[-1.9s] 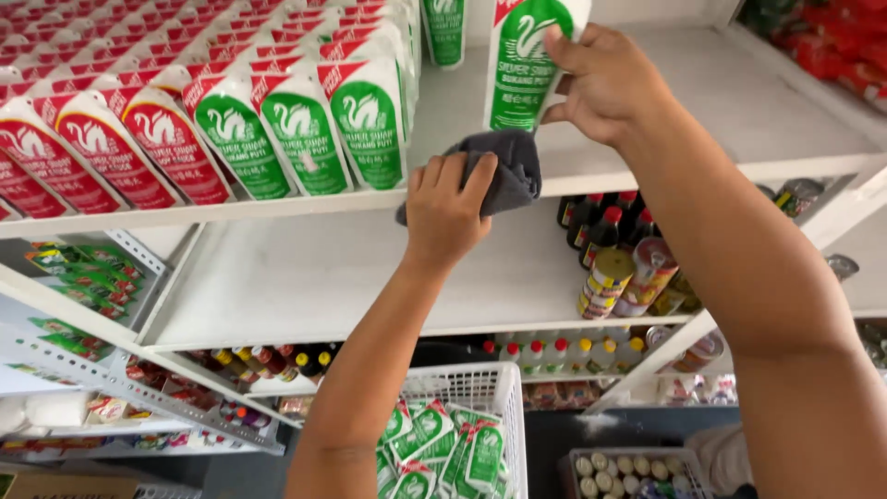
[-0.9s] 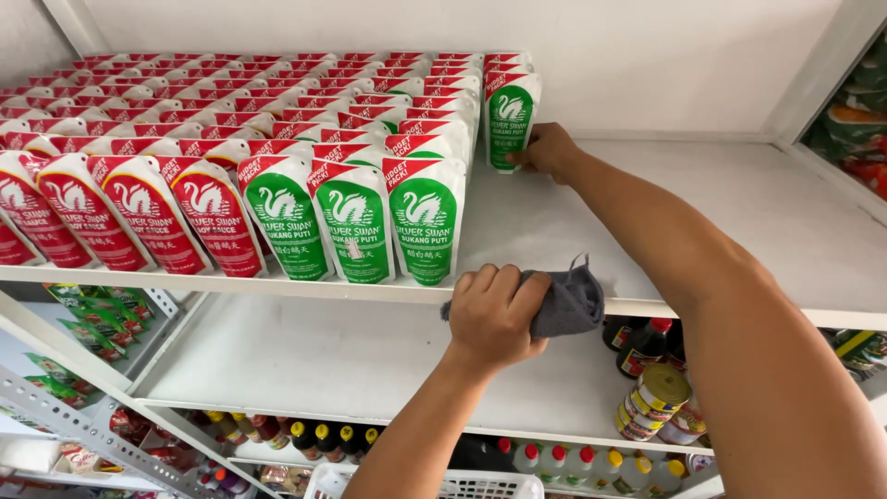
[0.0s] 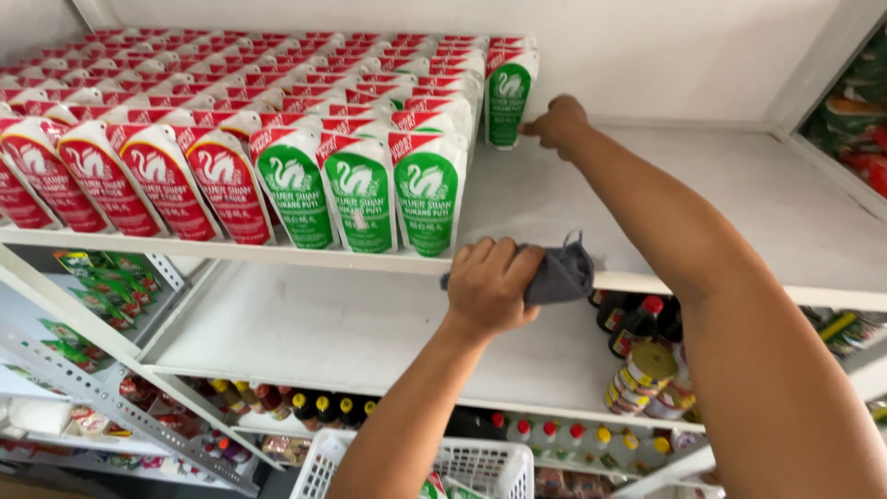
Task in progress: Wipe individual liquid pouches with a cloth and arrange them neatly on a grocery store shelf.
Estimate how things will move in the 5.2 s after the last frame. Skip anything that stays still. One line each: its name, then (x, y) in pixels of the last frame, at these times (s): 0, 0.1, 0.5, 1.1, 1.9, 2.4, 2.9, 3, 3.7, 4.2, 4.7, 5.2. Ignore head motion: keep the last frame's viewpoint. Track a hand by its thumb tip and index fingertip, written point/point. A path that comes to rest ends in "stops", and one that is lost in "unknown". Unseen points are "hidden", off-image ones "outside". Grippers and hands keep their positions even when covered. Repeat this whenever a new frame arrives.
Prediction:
gray cloth: (550, 274) (544, 277) (445, 331) (455, 478) outside outside outside outside outside outside (482, 498) outside
green and white vinegar pouch: hidden hidden hidden hidden hidden outside outside outside (458, 497) (484, 495) (488, 484) (493, 471)
left hand: (538, 273)/(538, 254) (530, 283)/(534, 257) (476, 353)/(425, 303) outside/(434, 463) outside outside outside outside outside outside outside outside
right hand: (519, 130)/(551, 111) (525, 122)/(560, 99) (534, 310)/(539, 288) (452, 494)/(450, 480) outside outside (494, 498)/outside (504, 498)/(454, 496) (509, 485)/(462, 476) (505, 465)/(475, 456) (485, 486)/(478, 464) (523, 447)/(514, 444)

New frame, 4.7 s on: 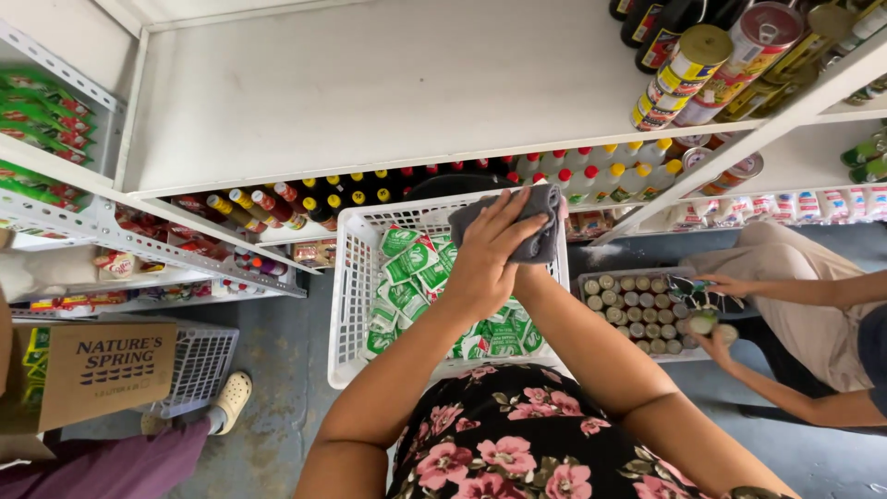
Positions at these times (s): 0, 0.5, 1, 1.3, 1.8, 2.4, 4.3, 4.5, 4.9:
gray cloth: (520, 222) (463, 273) (485, 194) (502, 118) outside outside outside outside (439, 179)
green and white vinegar pouch: (519, 210) (530, 193) (522, 195) (545, 123) outside outside outside outside hidden
left hand: (513, 256)/(544, 219) (449, 276)/(462, 258) (467, 187)/(480, 159) (485, 107)/(501, 72) outside outside outside outside (422, 190)/(427, 166)
right hand: (509, 217)/(499, 199) (562, 161)/(549, 161) (548, 153)/(539, 160) (569, 93)/(556, 104) outside outside outside unknown

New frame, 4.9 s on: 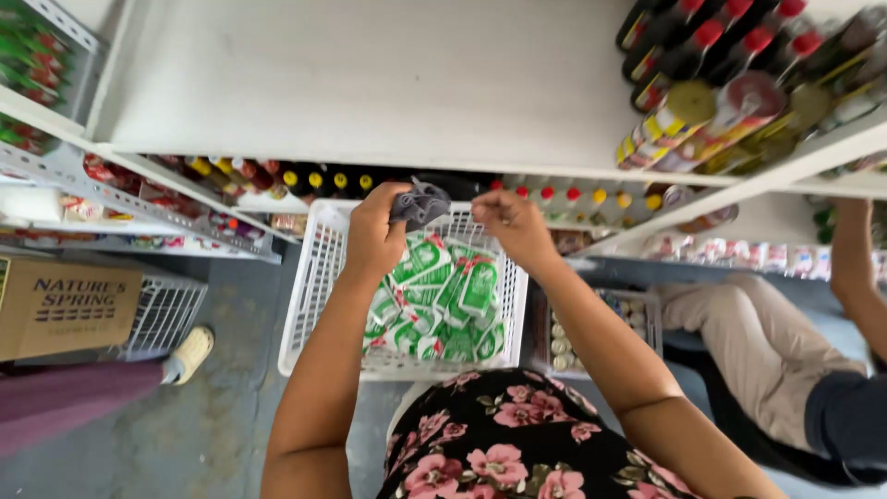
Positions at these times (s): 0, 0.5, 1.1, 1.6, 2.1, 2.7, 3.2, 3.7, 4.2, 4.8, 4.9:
gray cloth: (420, 205) (405, 306) (425, 302) (442, 319) (455, 234) (441, 254) (483, 298) (440, 234) (448, 221) outside outside
green and white vinegar pouch: (478, 284) (478, 284) (465, 271) (465, 234) (443, 236) (492, 288) (520, 252) (468, 235) (483, 221) (594, 72) outside
left hand: (402, 213)/(410, 191) (399, 291)/(402, 284) (425, 290)/(420, 291) (443, 301)/(452, 292) (456, 259)/(478, 235) (431, 272)/(447, 256) (450, 307)/(479, 308) (430, 221)/(429, 187) (439, 202)/(446, 183) (388, 14)/outside outside
right hand: (480, 211)/(475, 206) (452, 285)/(456, 280) (466, 268)/(472, 269) (504, 227)/(483, 218) (492, 234)/(467, 219) (530, 222)/(496, 237) (530, 189)/(523, 197) (514, 185)/(492, 169) (501, 193)/(481, 185) (591, 60)/(572, 73) outside/(614, 1)

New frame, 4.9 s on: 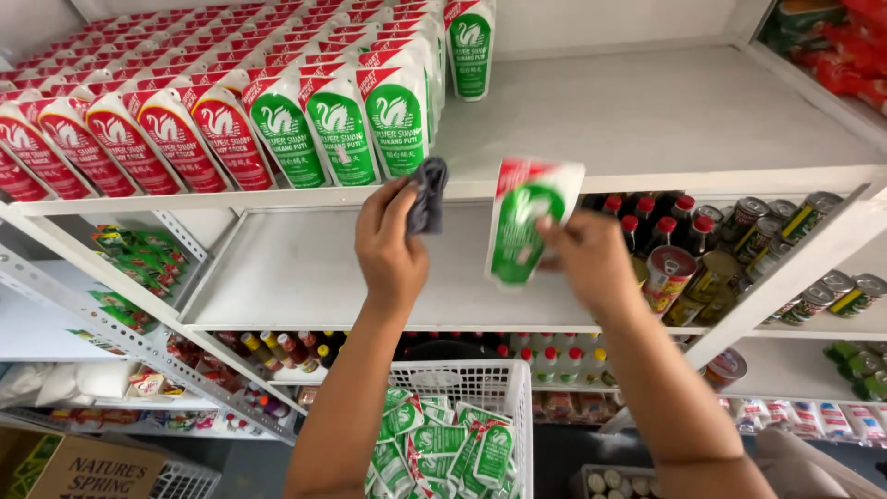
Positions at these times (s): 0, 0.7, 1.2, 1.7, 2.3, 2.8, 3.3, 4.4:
gray cloth: (427, 195) (440, 184) (440, 183) (440, 182) (438, 188) (426, 337) (429, 462) (475, 483)
green and white vinegar pouch: (528, 222) (480, 53) (475, 62) (473, 58) (464, 59) stops
left hand: (405, 229)/(415, 193) (461, 180)/(467, 163) (459, 180)/(465, 163) (457, 177)/(464, 163) (449, 194)/(457, 179) (409, 351)/(415, 329) (424, 462)/(427, 440) (476, 472)/(473, 465)
right hand: (538, 224)/(531, 234) (490, 40)/(484, 51) (479, 98)/(482, 91) (476, 93)/(479, 85) (508, 58)/(537, 10) (471, 358)/(472, 338) (462, 418)/(464, 402) (493, 395)/(494, 391)

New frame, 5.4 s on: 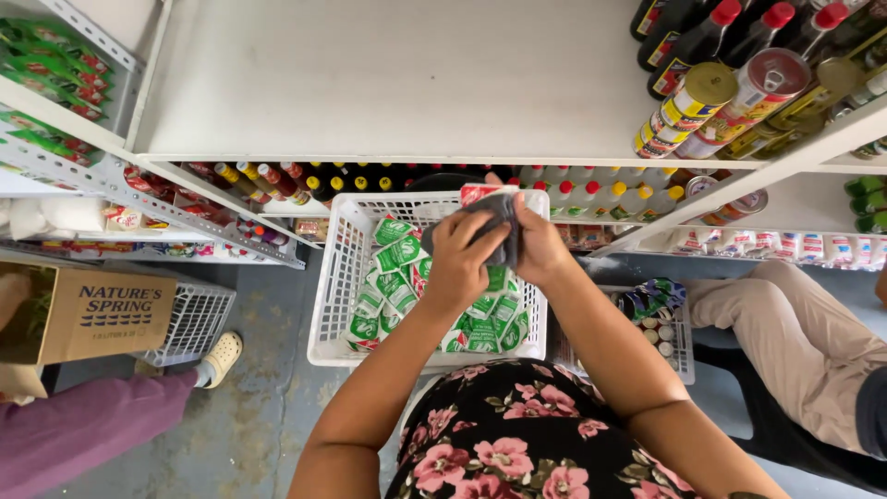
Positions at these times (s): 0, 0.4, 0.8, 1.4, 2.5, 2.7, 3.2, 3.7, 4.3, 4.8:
gray cloth: (485, 226) (484, 285) (529, 193) (491, 285) (477, 189) (458, 122) outside outside stops
green and white vinegar pouch: (486, 208) (547, 211) (527, 257) (527, 196) (513, 179) (552, 135) outside outside outside outside
left hand: (481, 254)/(506, 228) (477, 294)/(488, 285) (538, 226)/(572, 204) (464, 287)/(491, 281) (470, 157)/(478, 148) (451, 97)/(450, 70) outside outside outside outside
right hand: (521, 192)/(489, 181) (573, 165)/(548, 170) (532, 167)/(479, 153) (561, 143)/(525, 146) (535, 167)/(515, 170) (588, 123)/(567, 130) outside outside outside outside

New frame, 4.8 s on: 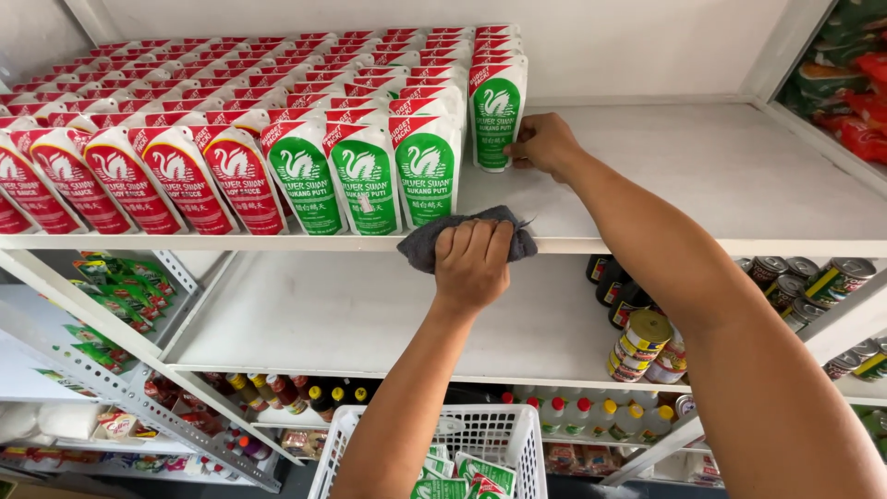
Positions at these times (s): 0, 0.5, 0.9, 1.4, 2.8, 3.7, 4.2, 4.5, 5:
gray cloth: (467, 236) (467, 240) (455, 255) (410, 434) (435, 440) outside (477, 452) (465, 484) (442, 426)
green and white vinegar pouch: outside outside outside outside outside (481, 448) (496, 448) (506, 447) (476, 434)
left hand: (499, 235)/(505, 220) (498, 236)/(505, 223) (479, 268)/(489, 248) (399, 445)/(398, 420) (437, 428)/(435, 416) outside (485, 478)/(486, 439) (464, 496)/(466, 469) (442, 411)/(442, 399)
right hand: (505, 152)/(505, 143) (508, 152)/(514, 142) (531, 185)/(542, 162) (473, 444)/(473, 432) (480, 460)/(444, 466) (495, 421)/(465, 433) (484, 428)/(450, 431) (518, 399)/(491, 414) (482, 397)/(465, 397)

